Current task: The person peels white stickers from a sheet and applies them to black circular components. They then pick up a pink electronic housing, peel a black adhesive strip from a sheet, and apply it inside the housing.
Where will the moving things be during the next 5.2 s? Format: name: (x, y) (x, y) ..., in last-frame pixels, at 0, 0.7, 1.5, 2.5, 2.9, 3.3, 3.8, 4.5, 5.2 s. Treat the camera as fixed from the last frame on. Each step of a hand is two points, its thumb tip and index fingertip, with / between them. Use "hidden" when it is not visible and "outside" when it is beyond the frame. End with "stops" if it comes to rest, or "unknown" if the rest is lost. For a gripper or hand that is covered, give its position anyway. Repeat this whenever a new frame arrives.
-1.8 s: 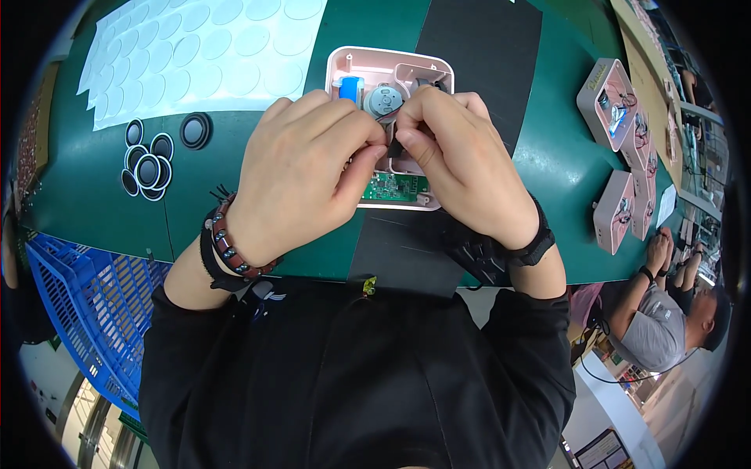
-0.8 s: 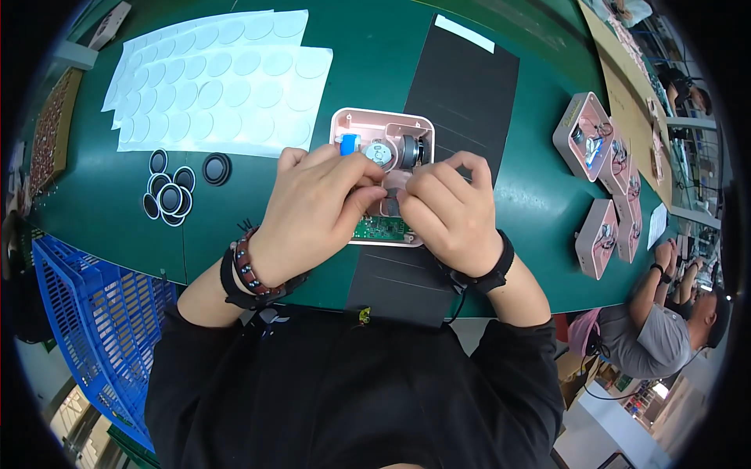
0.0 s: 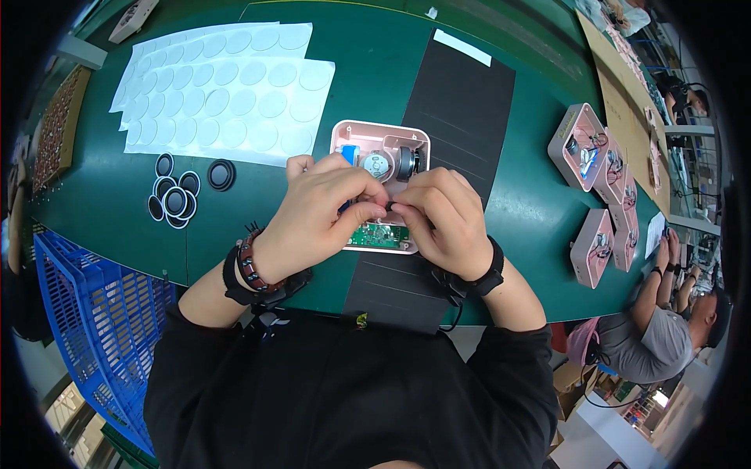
pink electronic housing: (379, 186) (378, 186) (379, 188) (381, 191) (383, 182) (516, 196) (580, 219) (600, 221) (600, 221)
pink electronic housing: (134, 18) (134, 18) (134, 18) (134, 18) (134, 18) (134, 18) (134, 18) (134, 18) outside
black adhesive strip: hidden hidden hidden hidden hidden hidden hidden (495, 46) (532, 111)
left hand: (375, 207)/(375, 207) (372, 203)/(366, 203) (371, 208)/(370, 208) (376, 208)/(371, 209) (381, 201)/(373, 196) (374, 313)/(399, 293) (368, 274)/(403, 243) (462, 117)/(466, 77) outside
right hand: (400, 207)/(401, 197) (390, 212)/(395, 195) (401, 211)/(397, 207) (394, 209)/(395, 203) (401, 226)/(400, 215) (505, 253)/(520, 250) (572, 256)/(587, 252) (487, 72)/(483, 64) (540, 142)/(538, 110)

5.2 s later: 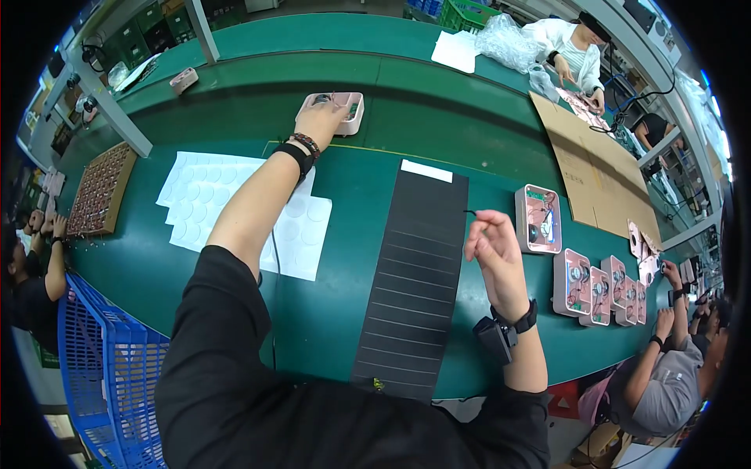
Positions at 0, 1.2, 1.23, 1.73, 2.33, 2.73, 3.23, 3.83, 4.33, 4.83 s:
pink electronic housing: (332, 114) (377, 318) (378, 318) (380, 311) stops
black adhesive strip: (471, 212) (431, 263) (431, 259) (406, 262) (401, 275) (399, 328) (388, 324) stops
left hand: (330, 119)/(337, 110) (389, 319)/(386, 307) (396, 315)/(391, 304) (382, 327)/(377, 321) (371, 329)/(370, 324) (371, 329)/(370, 328) (374, 330)/(371, 325) (377, 327)/(372, 326) (380, 327)/(377, 326) (386, 338)/(382, 332)
right hand: (479, 234)/(477, 210) (416, 322)/(422, 274) (415, 319)/(420, 271) (402, 317)/(407, 269) (402, 328)/(397, 288) (400, 332)/(399, 292) (389, 331)/(390, 289) (401, 332)/(400, 329) (397, 340)/(393, 331) (397, 337)/(397, 324)

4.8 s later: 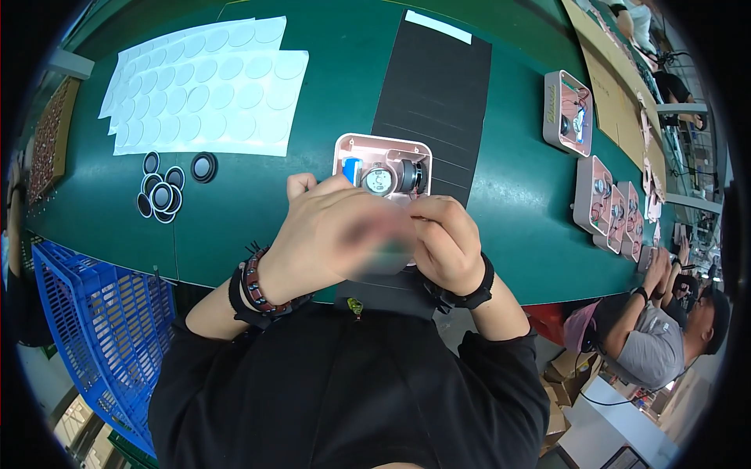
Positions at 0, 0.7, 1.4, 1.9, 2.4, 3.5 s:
pink electronic housing: (380, 199) (381, 200) (380, 199) (382, 201) (380, 201) (468, 194)
left hand: (383, 235)/(377, 227) (374, 219)/(369, 217) (374, 236)/(364, 231) (369, 220)/(365, 224) (366, 215)/(363, 220) (381, 268)/(379, 257)
right hand: (396, 233)/(398, 217) (394, 223)/(396, 209) (387, 229)/(393, 223) (386, 228)/(398, 220) (384, 228)/(393, 218) (469, 255)/(475, 248)

